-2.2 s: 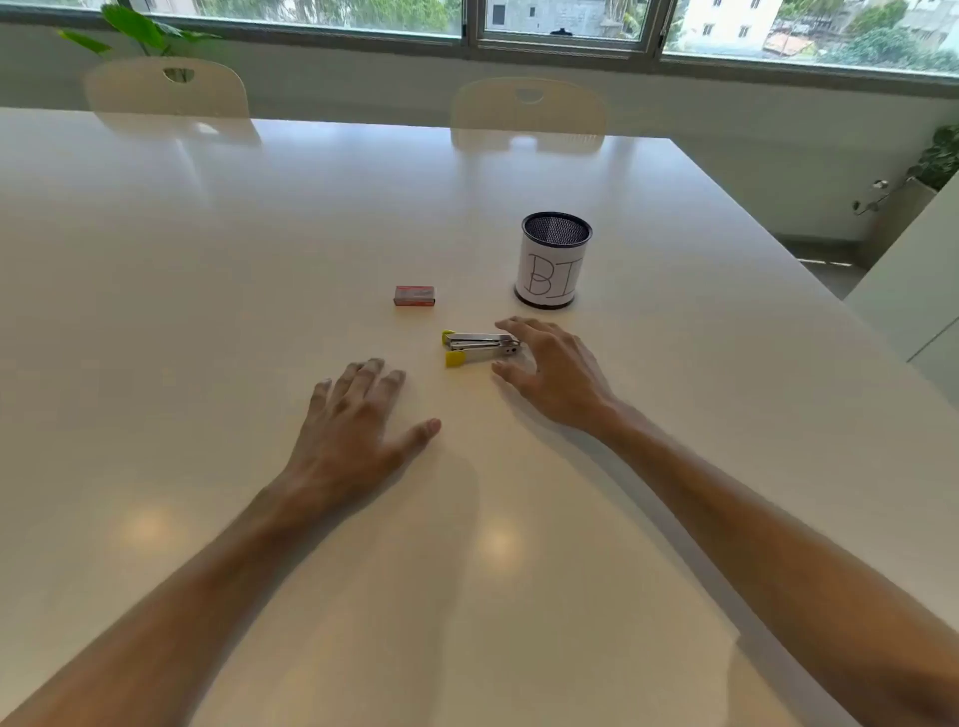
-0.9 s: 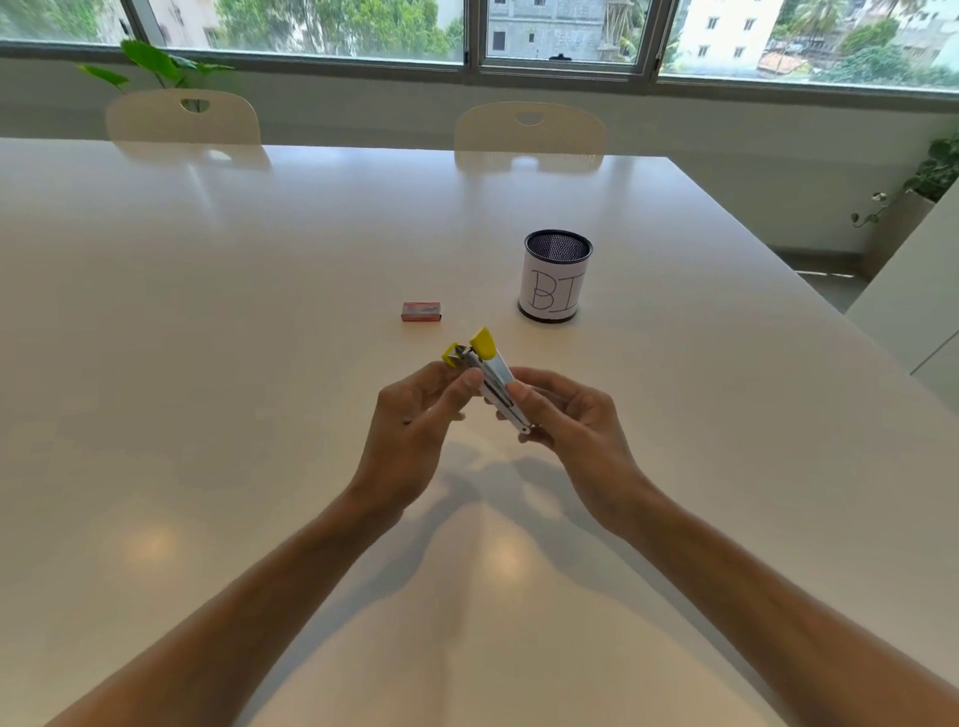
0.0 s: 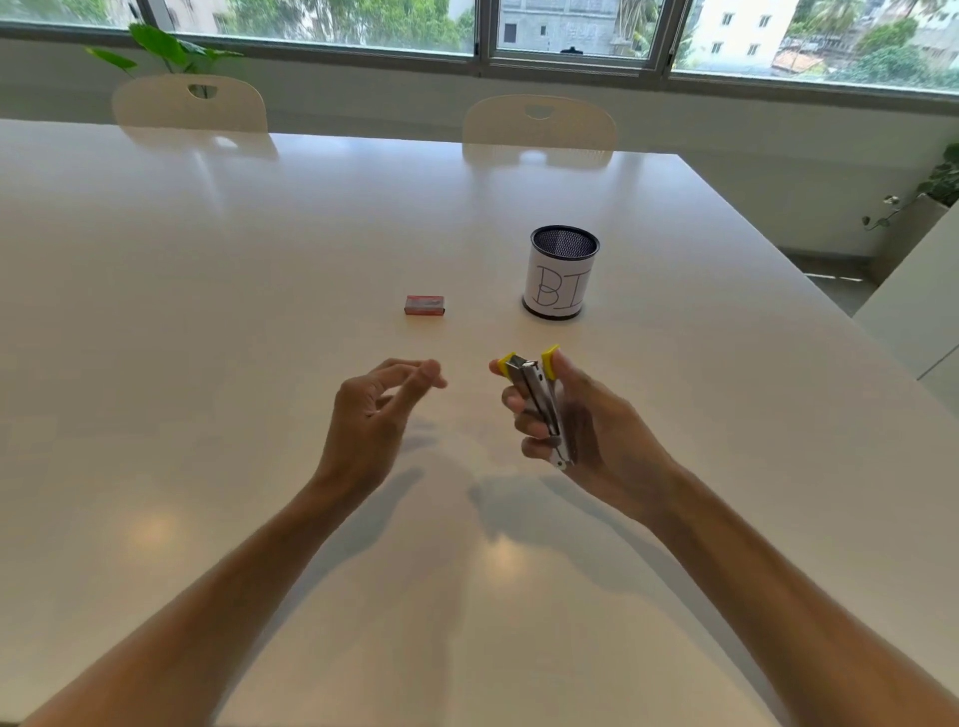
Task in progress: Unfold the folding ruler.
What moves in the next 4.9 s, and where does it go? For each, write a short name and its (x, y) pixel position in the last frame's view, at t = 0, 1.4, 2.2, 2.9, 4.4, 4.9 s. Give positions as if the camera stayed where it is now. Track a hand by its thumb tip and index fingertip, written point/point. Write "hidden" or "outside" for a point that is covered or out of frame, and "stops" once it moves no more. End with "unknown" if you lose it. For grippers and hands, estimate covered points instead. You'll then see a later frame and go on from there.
metal stapler with yellow tips: (539, 402) (513, 407) (496, 404) (502, 433) (481, 371) (491, 376)
left hand: (437, 360)/(449, 385) (495, 443)/(502, 393) (478, 396)/(472, 376) (491, 407)/(500, 392) (391, 340)/(411, 344) (413, 383)/(428, 377)
right hand: (548, 355)/(486, 372) (477, 428)/(494, 382) (507, 391)/(483, 392) (501, 402)/(496, 401) (543, 376)/(534, 364) (555, 378)/(541, 363)

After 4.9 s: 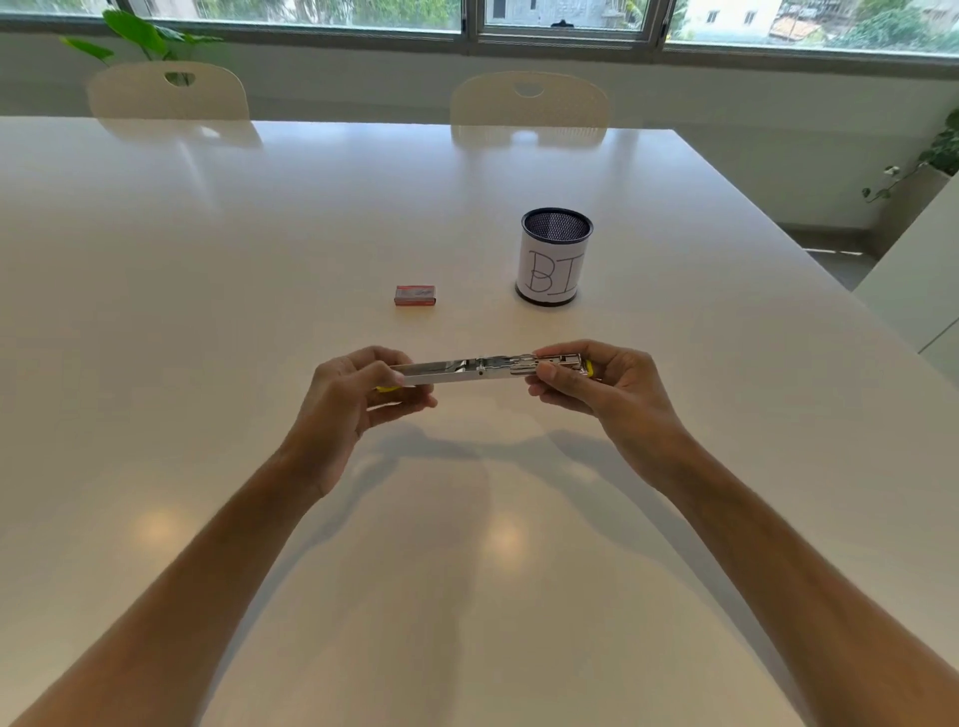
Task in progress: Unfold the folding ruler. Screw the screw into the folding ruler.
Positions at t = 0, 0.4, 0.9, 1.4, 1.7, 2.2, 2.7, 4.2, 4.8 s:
metal stapler with yellow tips: (482, 369) (474, 411) (479, 424) (503, 425) (498, 426) stops
left hand: (402, 379)/(418, 372) (441, 425)/(441, 407) (438, 428)/(449, 416) (496, 436)/(494, 414) (496, 432)/(499, 419) stops
right hand: (548, 369)/(534, 354) (524, 410)/(516, 400) (537, 432)/(528, 419) (563, 421)/(556, 418) (558, 425)/(552, 419) (540, 429)/(532, 424) (521, 413)/(519, 409) (563, 452)/(565, 429) (540, 455)/(537, 425)

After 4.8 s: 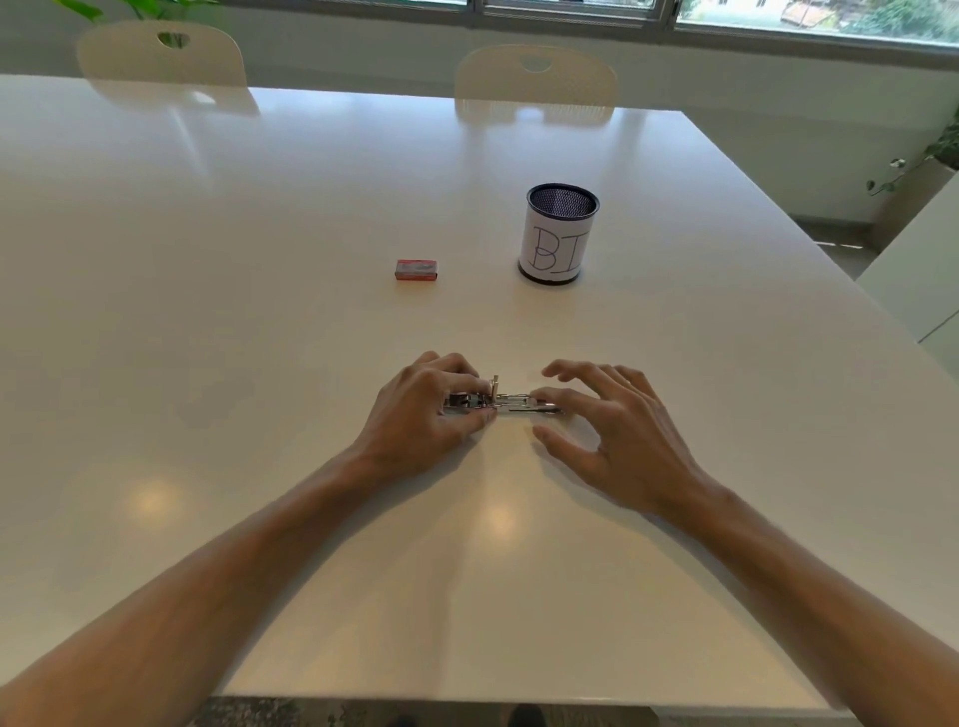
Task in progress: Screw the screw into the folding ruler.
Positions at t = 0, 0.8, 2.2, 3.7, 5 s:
right hand: (539, 430)/(536, 400) (525, 399)/(508, 395) (524, 400)/(518, 397) (519, 407)/(506, 400) (517, 418)/(489, 416)

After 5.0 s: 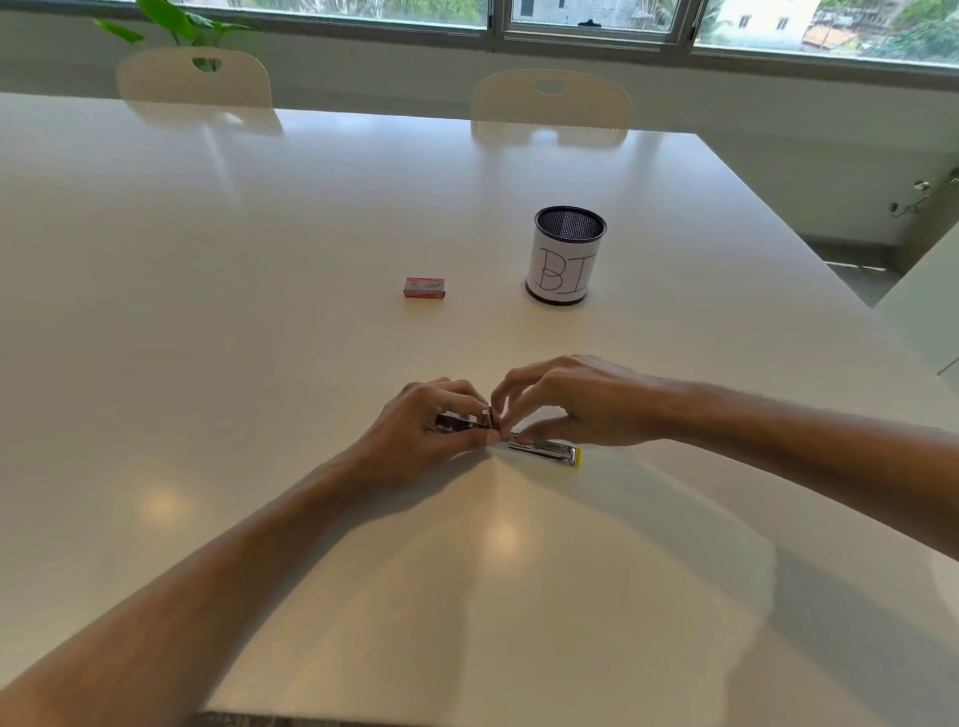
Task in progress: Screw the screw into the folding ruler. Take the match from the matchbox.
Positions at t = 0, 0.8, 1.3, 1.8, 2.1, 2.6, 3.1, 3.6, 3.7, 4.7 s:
small red staple box: (424, 288) (424, 288) (424, 288) (424, 288) (424, 288) (424, 288) (424, 288) (424, 288) (424, 288) (452, 331)
small piece of staples: hidden (504, 429) (534, 331) (572, 216) (573, 213) hidden hidden hidden hidden hidden
left hand: (503, 435)/(508, 434) (502, 435)/(508, 431) (499, 429)/(497, 422) (502, 426)/(496, 414) (501, 430)/(494, 413) (501, 432)/(496, 415) (491, 407)/(486, 405) (463, 382)/(457, 386) (462, 384)/(457, 386) (391, 329)/(413, 317)
right hand: (518, 439)/(490, 436) (511, 429)/(498, 426) (539, 341)/(541, 329) (578, 210)/(580, 206) (576, 209)/(577, 210) (582, 204)/(581, 206) (476, 308)/(478, 300) (431, 301)/(448, 264) (429, 297)/(442, 261) (463, 349)/(466, 301)

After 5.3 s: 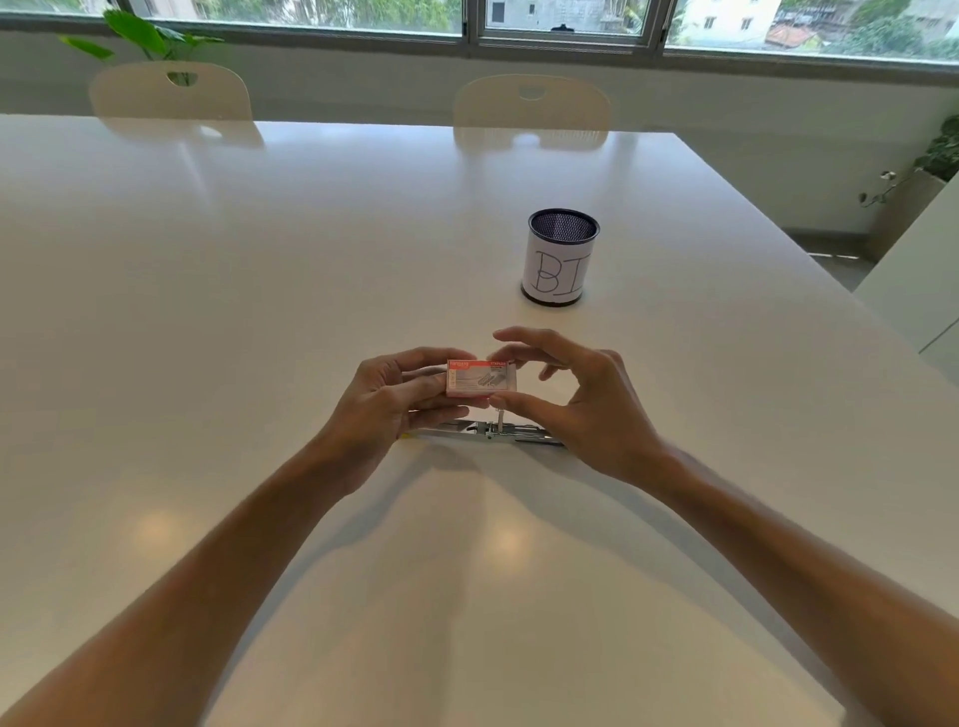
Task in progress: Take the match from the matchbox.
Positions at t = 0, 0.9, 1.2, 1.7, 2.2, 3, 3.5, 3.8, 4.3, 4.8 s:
left hand: (444, 379)/(477, 361) (443, 375)/(467, 354) (444, 373)/(472, 356) (446, 375)/(472, 359) (452, 384)/(478, 368) (450, 383)/(472, 364) (438, 392)/(472, 357) (469, 401)/(481, 357) (479, 409)/(482, 362) (485, 415)/(489, 365)
right hand: (493, 394)/(498, 330) (530, 376)/(521, 354) (518, 383)/(511, 360) (532, 381)/(509, 370) (518, 391)/(513, 393) (550, 347)/(551, 347) (543, 360)/(536, 356) (537, 363)/(535, 358) (519, 371)/(523, 373) (518, 377)/(523, 376)

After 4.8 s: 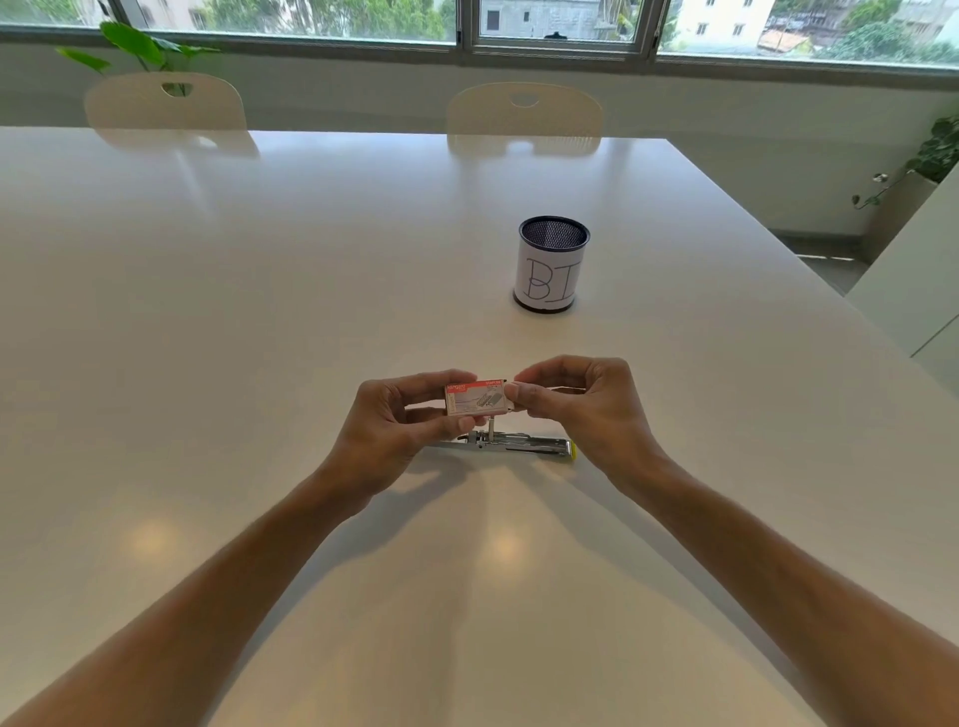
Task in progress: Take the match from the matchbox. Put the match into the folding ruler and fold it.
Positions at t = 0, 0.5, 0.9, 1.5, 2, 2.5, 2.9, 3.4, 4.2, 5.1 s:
small red staple box: (478, 397) (453, 367) (422, 320) (424, 303) stops
short silver staple strip: hidden hidden (542, 372) (545, 372) (531, 387) (507, 417) (500, 407) (509, 405) (506, 437) hidden
left hand: (474, 425)/(478, 374) (450, 389)/(445, 356) (416, 333)/(411, 312) (420, 308)/(414, 291) (432, 337)/(418, 294) (507, 449)/(500, 407) (499, 414)/(501, 404) (505, 435)/(503, 390) (493, 434)/(498, 421) (495, 434)/(500, 426)
right hand: (508, 385)/(513, 384) (525, 368)/(530, 367) (540, 376)/(544, 367) (560, 377)/(546, 364) (539, 387)/(530, 378) (513, 423)/(508, 412) (505, 411)/(507, 395) (515, 410)/(516, 402) (507, 441)/(513, 433) (520, 469)/(507, 439)

